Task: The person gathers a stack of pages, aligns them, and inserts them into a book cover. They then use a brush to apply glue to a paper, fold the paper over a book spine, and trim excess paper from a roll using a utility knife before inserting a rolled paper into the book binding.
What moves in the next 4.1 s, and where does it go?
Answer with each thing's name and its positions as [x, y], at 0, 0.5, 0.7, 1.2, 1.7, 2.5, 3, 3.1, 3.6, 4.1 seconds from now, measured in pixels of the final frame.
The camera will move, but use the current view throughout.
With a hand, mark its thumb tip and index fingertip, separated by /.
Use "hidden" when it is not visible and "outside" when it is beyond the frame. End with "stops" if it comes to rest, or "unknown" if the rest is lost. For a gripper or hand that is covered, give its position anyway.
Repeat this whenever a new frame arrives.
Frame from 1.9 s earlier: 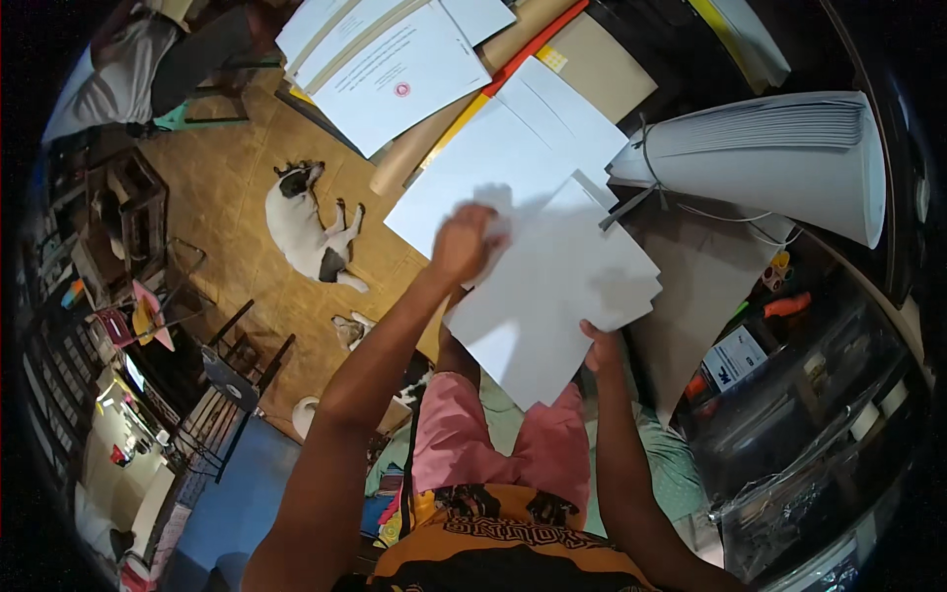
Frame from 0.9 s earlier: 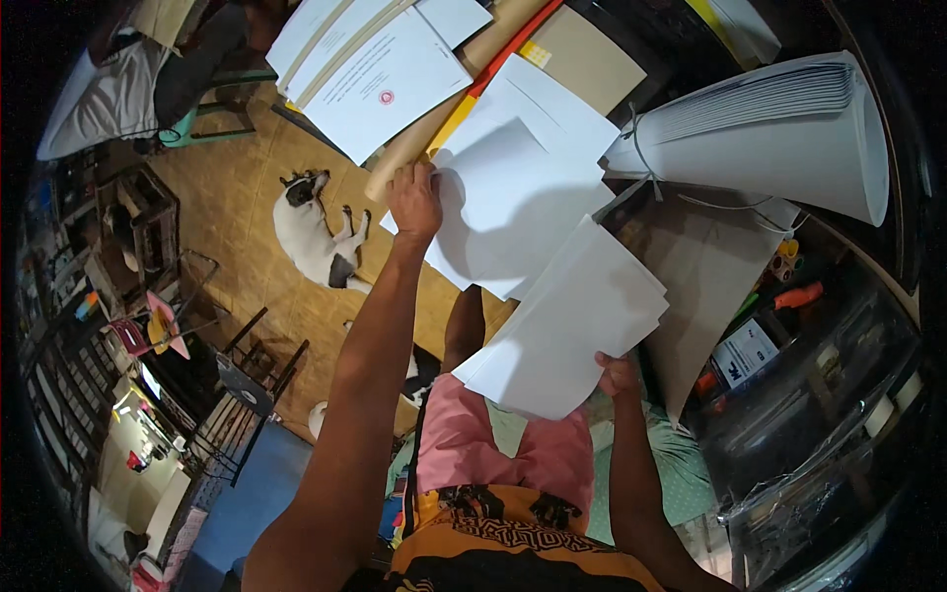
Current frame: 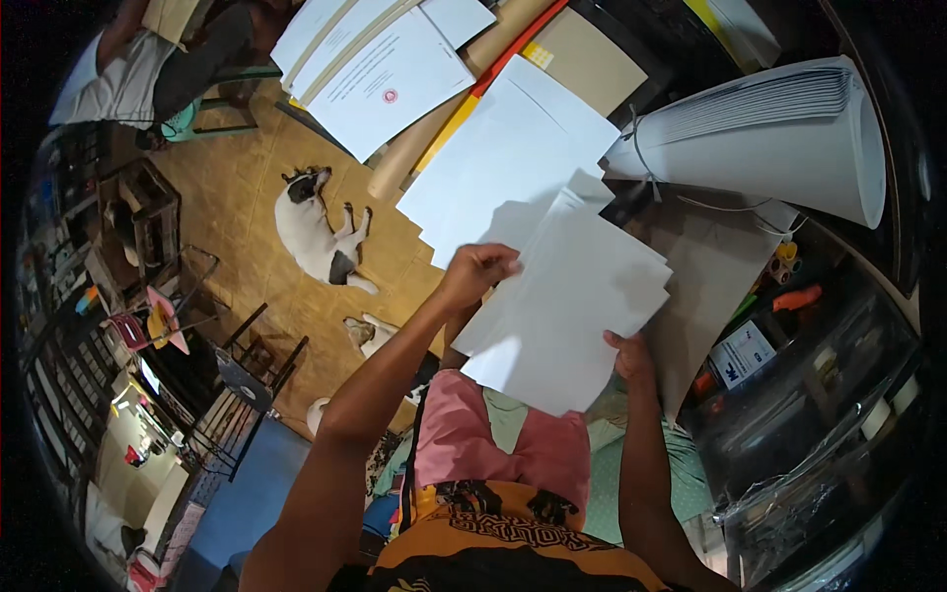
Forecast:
stack of white pages: [570, 303] [598, 338] [588, 329] [535, 307] [551, 265] [512, 203] [669, 314] [672, 324] [629, 296] [510, 257]
loose white sheets: hidden hidden hidden hidden hidden [530, 140] [530, 140] [524, 178] [483, 174] [433, 133]
left hand: [516, 272]/[512, 265] [474, 209]/[456, 196] [408, 202]/[410, 183] [449, 260]/[452, 252] [468, 299]/[475, 283] [455, 210]/[449, 176] [461, 187]/[432, 159] [453, 185]/[431, 164] [387, 171]/[382, 169] [341, 157]/[343, 157]
right hand: [606, 334]/[613, 307] [628, 362]/[629, 342] [620, 356]/[623, 334] [585, 323]/[584, 296] [579, 289]/[588, 263] [557, 221]/[557, 199] [677, 346]/[698, 335] [677, 355]/[701, 346] [636, 352]/[654, 331] [553, 270]/[555, 217]

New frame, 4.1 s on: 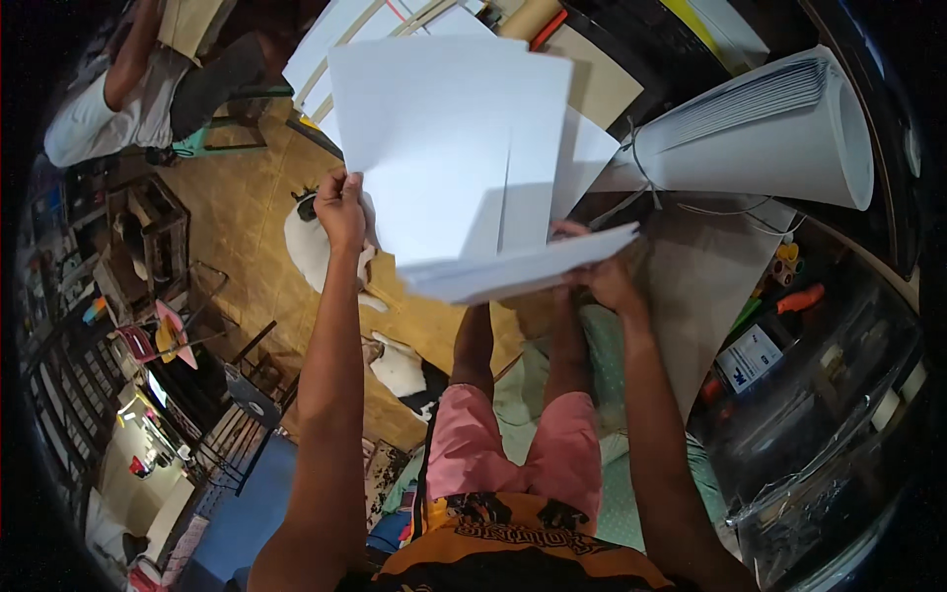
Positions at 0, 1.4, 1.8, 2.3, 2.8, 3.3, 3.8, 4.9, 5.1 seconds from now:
stack of white pages: [518, 269] [577, 256] [559, 262] [539, 227] [509, 235] [557, 199] outside hidden hidden
loose white sheets: [444, 148] [450, 221] [476, 182] hidden hidden hidden hidden hidden hidden
left hand: [354, 173]/[355, 172] [399, 233]/[392, 242] [461, 227]/[445, 222] [485, 251]/[464, 229] [450, 212]/[438, 196] [468, 250]/[454, 236] unknown
right hand: [560, 281]/[561, 229] [618, 281]/[607, 259] [597, 267]/[598, 250] [576, 247]/[580, 233] [570, 213]/[565, 195] [605, 213]/[607, 187] [709, 496]/[674, 353] unknown

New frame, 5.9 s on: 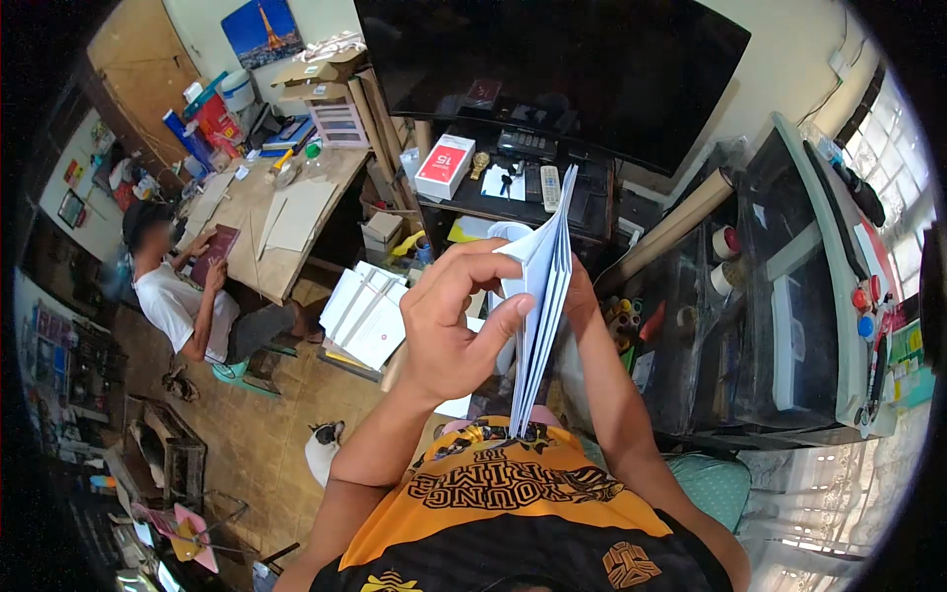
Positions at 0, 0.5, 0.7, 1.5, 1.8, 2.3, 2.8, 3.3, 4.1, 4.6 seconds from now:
stack of white pages: [543, 303] [534, 270] [482, 274] [441, 360] [442, 371] [510, 408] [514, 403] [478, 366] [461, 351] [448, 354]
large folded white sheet: [450, 353] [450, 353] [450, 353] [450, 353] [450, 353] [450, 353] [440, 373] [384, 384] [434, 354] [430, 355]
left hand: [528, 299]/[514, 274] [510, 292]/[495, 266] [408, 271]/[398, 248] [391, 376]/[382, 370] [412, 372]/[407, 365] [420, 427]/[410, 435] [415, 414]/[411, 414] [322, 432]/[324, 432] [445, 390]/[424, 381] [459, 381]/[455, 369]
right hand: [556, 256]/[522, 241] [548, 257]/[543, 238] [526, 268]/[529, 251] [461, 368]/[465, 360] [461, 367]/[460, 357] [528, 419]/[533, 403] [535, 408]/[539, 396] [476, 375]/[479, 371] [469, 373]/[469, 373] [457, 369]/[454, 364]

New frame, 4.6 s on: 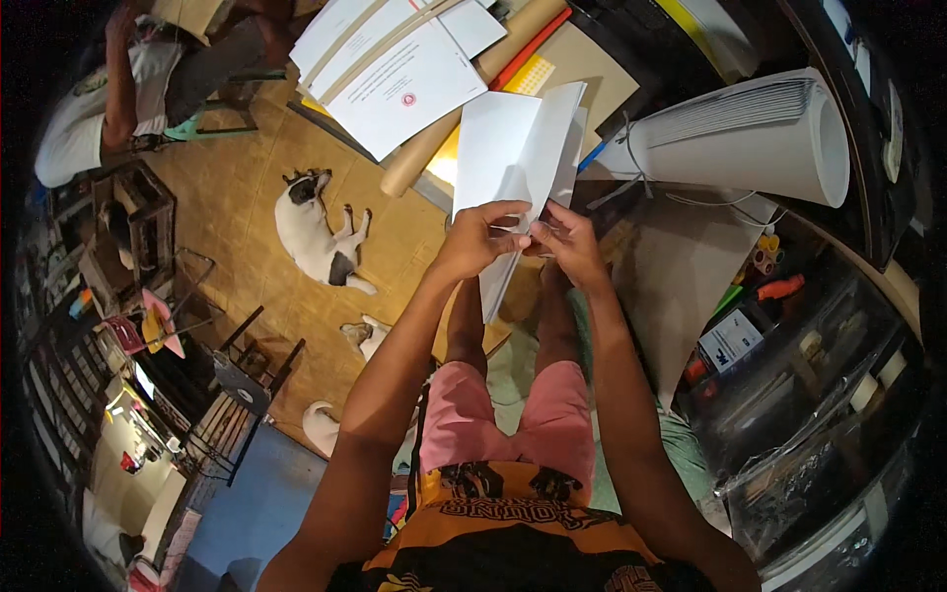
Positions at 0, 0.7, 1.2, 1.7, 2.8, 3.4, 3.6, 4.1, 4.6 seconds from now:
stack of white pages: [525, 178] [558, 195] [537, 201] [523, 211] [547, 271] outside outside [156, 460] [396, 289]
large folded white sheet: [488, 155] [446, 161] hidden hidden hidden hidden hidden hidden hidden
left hand: [526, 242]/[527, 209] [384, 178]/[382, 173] [508, 258]/[509, 232] [471, 210]/[467, 207] [463, 251]/[464, 229] [349, 376]/[353, 329] [213, 391]/[193, 266] [195, 356]/[204, 299] [279, 287]/[281, 255]
right hand: [533, 223]/[529, 200] [601, 219]/[602, 222] [567, 234]/[558, 219] [573, 233]/[572, 223] [603, 273]/[602, 243] [727, 412]/[756, 318] [688, 463]/[726, 337] [369, 439]/[387, 367] [506, 306]/[542, 254]

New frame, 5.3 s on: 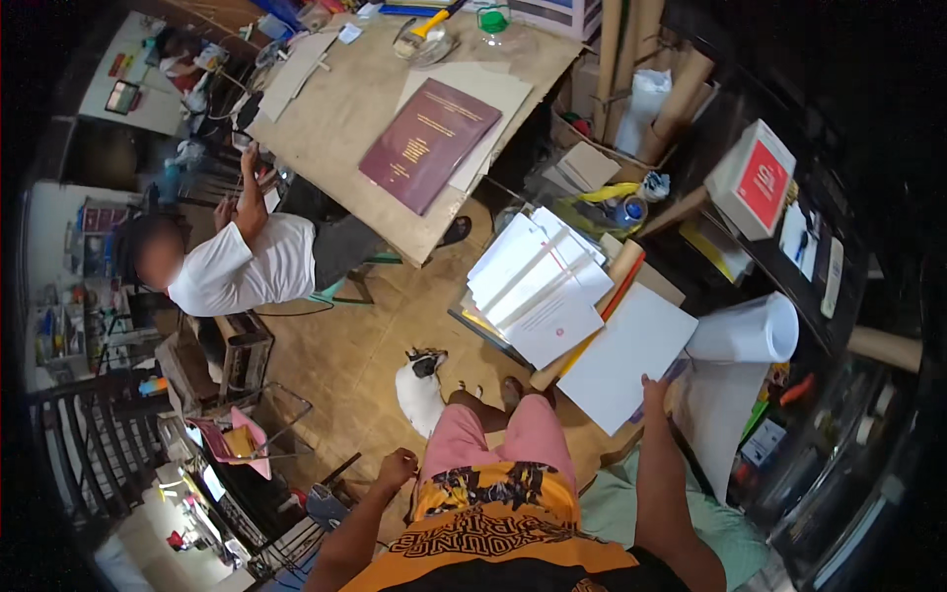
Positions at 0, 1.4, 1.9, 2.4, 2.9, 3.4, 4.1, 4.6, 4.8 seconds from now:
left hand: [419, 457]/[414, 457] [414, 211]/[399, 189] [402, 347]/[393, 323] [409, 388]/[407, 376] [408, 375]/[407, 359] [415, 369]/[416, 354] [276, 498]/[311, 484] unknown
right hand: [639, 375]/[658, 372] [499, 246]/[524, 232] [495, 216]/[502, 212] [491, 208]/[490, 207] [526, 318]/[535, 314] [553, 321]/[559, 315] [513, 327]/[510, 323] [533, 323]/[530, 313] [545, 323]/[542, 312]

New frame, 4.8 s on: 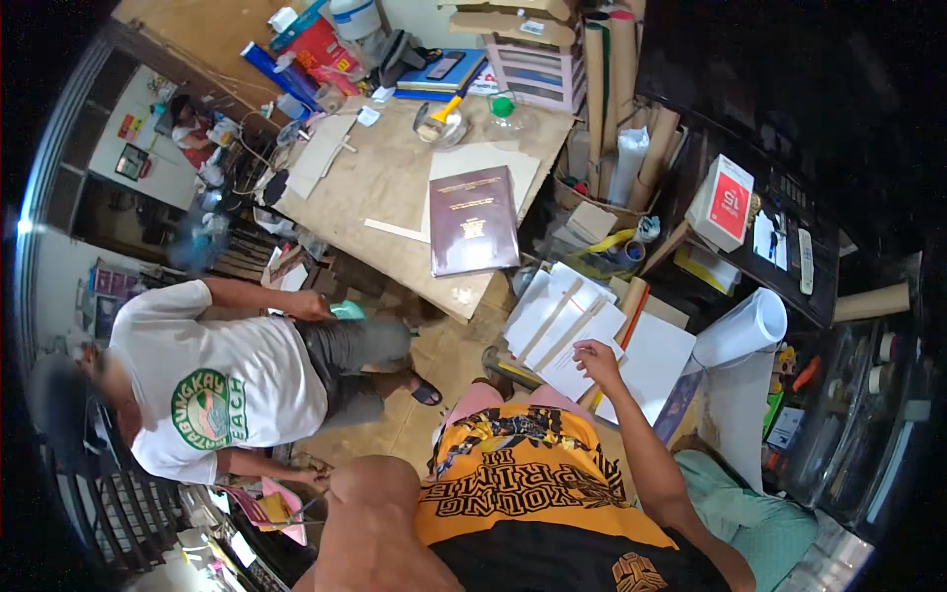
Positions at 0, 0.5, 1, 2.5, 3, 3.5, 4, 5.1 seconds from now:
maroon hardcover book: [473, 221] [473, 221] [486, 235] [350, 167] [351, 165] [358, 161] [357, 160] [353, 194]
left hand: outside [243, 506]/[271, 537] [455, 264]/[447, 262] [360, 159]/[364, 165] [355, 163]/[362, 168] [356, 155]/[362, 161] [348, 164]/[355, 167] [325, 252]/[328, 252]
right hand: [577, 355]/[573, 347] [561, 325]/[562, 318] [525, 270]/[540, 268] [371, 177]/[373, 163] [354, 154]/[368, 157] [362, 150]/[369, 156] [353, 161]/[372, 152] [379, 151]/[381, 144]

